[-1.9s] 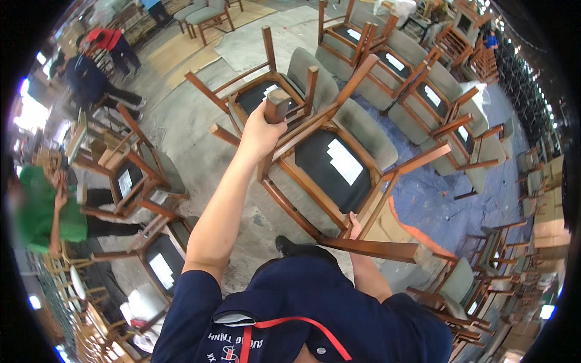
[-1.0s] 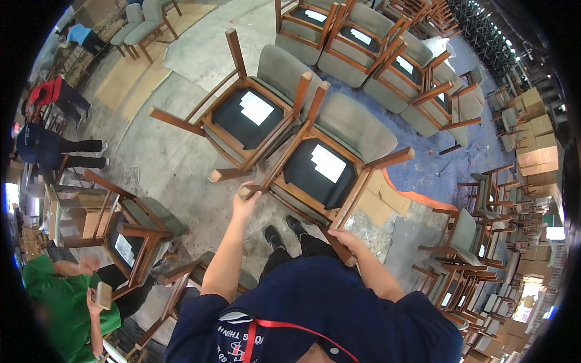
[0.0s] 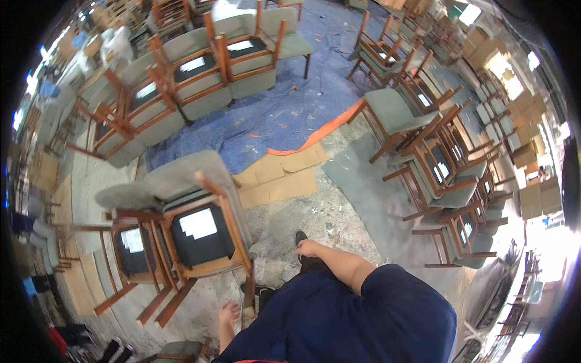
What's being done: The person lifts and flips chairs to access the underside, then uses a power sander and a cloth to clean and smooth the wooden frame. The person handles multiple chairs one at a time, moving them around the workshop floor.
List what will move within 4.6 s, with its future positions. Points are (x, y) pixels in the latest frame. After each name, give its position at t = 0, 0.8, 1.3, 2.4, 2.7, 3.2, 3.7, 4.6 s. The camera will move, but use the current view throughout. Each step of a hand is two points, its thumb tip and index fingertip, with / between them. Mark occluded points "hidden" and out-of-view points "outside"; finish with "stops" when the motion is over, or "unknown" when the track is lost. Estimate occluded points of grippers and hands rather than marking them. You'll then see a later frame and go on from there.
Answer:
wooden chair with grey-green upholstery: (395, 116) (395, 116) (395, 116) (374, 92) (345, 97) (340, 97) (339, 128) (391, 335)
left hand: (231, 294)/(235, 296) (306, 160)/(305, 170) (345, 45)/(342, 47) (395, 63)/(394, 65) (384, 85)/(380, 89) (381, 90)/(376, 91) (412, 95)/(398, 104) (476, 325)/(456, 324)
right hand: (290, 254)/(298, 251) (347, 184)/(348, 185) (420, 99)/(423, 103) (384, 67)/(389, 70) (335, 66)/(337, 68) (303, 58)/(306, 59) (254, 4)/(247, 2) unknown

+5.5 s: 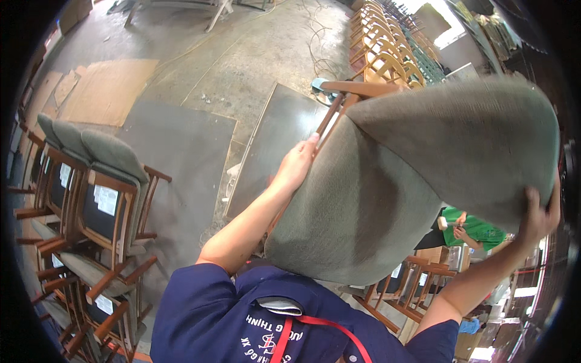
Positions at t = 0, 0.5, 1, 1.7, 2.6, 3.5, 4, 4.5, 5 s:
wooden chair with grey-green upholstery: (359, 200) (369, 149) (411, 165) (436, 193) (428, 200) (425, 212) stops
small cloth-wrapped applicator bottle with dark tip: hidden (369, 243) (369, 243) (369, 243) (369, 243) (369, 254) outside outside outside
left hand: (319, 140)/(318, 150) (346, 123)/(319, 117) (313, 138)/(297, 139) (304, 136)/(279, 135) (303, 149)/(291, 134) (296, 185)/(285, 182) (349, 292)/(343, 291) (350, 359)/(355, 354) outside
right hand: (533, 183)/(551, 168) (414, 177)/(414, 186) (411, 201)/(399, 197) (405, 194)/(395, 192) (366, 227)/(363, 222) (370, 258)/(369, 261) outside outside outside

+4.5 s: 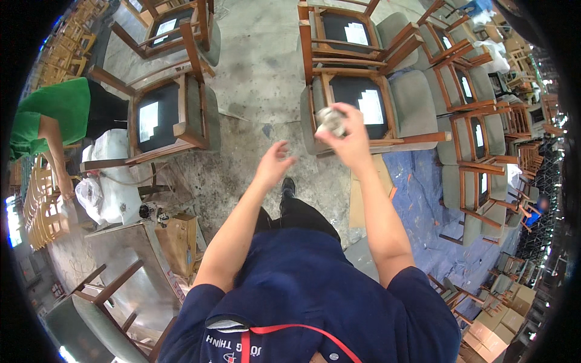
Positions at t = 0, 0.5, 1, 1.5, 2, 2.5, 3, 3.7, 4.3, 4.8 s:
small cloth-wrapped applicator bottle with dark tip: (331, 121) (349, 140) (360, 150) (471, 156) (463, 143) (463, 146) (384, 57) (330, 16) (314, 14) (313, 13)
left hand: (294, 157)/(286, 139) (337, 156)/(338, 141) (334, 159)/(338, 146) (328, 152)/(331, 139) (323, 154)/(325, 138) (316, 155)/(321, 139) (307, 55)/(293, 37) (318, 43)/(318, 38) stops
right hand: (324, 130)/(331, 114) (337, 142)/(346, 132) (341, 149)/(352, 141) (459, 142)/(468, 148) (454, 138)/(461, 137) (455, 140)/(466, 139) (378, 54)/(393, 51) (314, 19)/(324, 13) (309, 16)/(317, 8) (303, 18)/(306, 8)

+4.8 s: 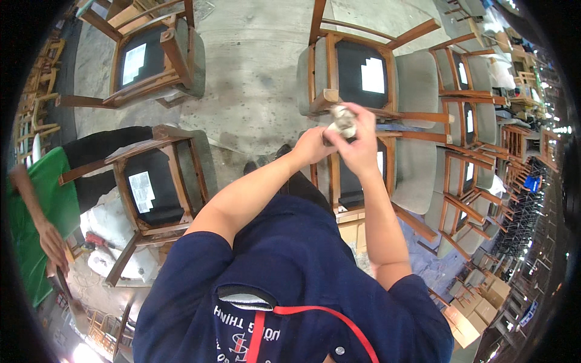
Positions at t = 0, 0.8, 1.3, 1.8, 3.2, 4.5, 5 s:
small cloth-wrapped applicator bottle with dark tip: (342, 123) (375, 92) (354, 79) (363, 87) (460, 137) (469, 121) (467, 130)
left hand: (338, 148)/(336, 136) (327, 133)/(324, 136) (339, 108)/(329, 87) (339, 109)/(330, 96) (329, 102)/(326, 93) stops
right hand: (328, 135)/(335, 116) (362, 94)/(373, 82) (335, 89)/(343, 77) (343, 95)/(352, 84) (456, 131)/(467, 138) (459, 115)/(468, 117) (458, 121)/(467, 122)

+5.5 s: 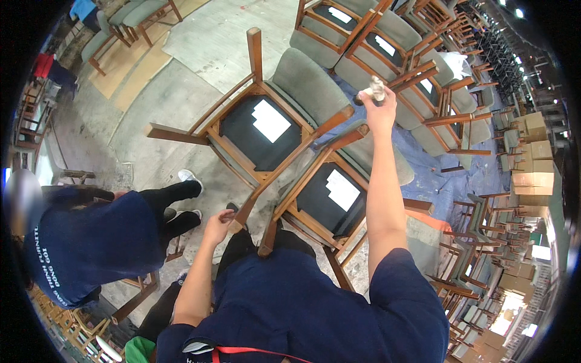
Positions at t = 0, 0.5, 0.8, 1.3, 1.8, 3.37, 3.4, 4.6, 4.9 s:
small cloth-wrapped applicator bottle with dark tip: (372, 92) (287, 93) (144, 103) (154, 120) (149, 120) (265, 14) (263, 12) (403, 254) (392, 268)
left hand: (235, 220)/(233, 208) (192, 155)/(171, 157) (180, 128)/(160, 140) (186, 147)/(170, 153) (169, 121)/(165, 123) (240, 260)/(239, 258) (241, 262)/(239, 260) (272, 280)/(271, 280) (289, 276)/(286, 273)
right hand: (353, 95)/(363, 88) (260, 98)/(274, 77) (133, 121)/(134, 103) (145, 131)/(145, 117) (141, 130)/(139, 119) (251, 18)/(261, 12) (249, 20)/(258, 14) (402, 260)/(406, 253) (393, 276)/(395, 269)

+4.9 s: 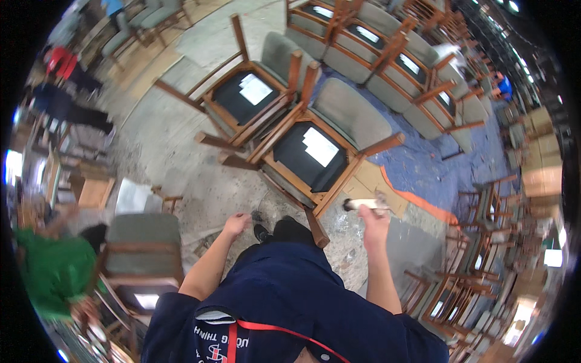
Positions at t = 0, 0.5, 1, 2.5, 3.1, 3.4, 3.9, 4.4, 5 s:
small cloth-wrapped applicator bottle with dark tip: (367, 205) (386, 197) (293, 273) (235, 349) (235, 353) (239, 359) outside stops
left hand: (254, 211)/(255, 213) (273, 270)/(272, 270) (307, 323)/(307, 322) outside outside/(325, 359) outside outside outside outside
right hand: (364, 206)/(366, 200) (380, 205)/(382, 192) (299, 278)/(287, 274) (240, 347)/(232, 346) (238, 351)/(227, 348) outside outside outside outside

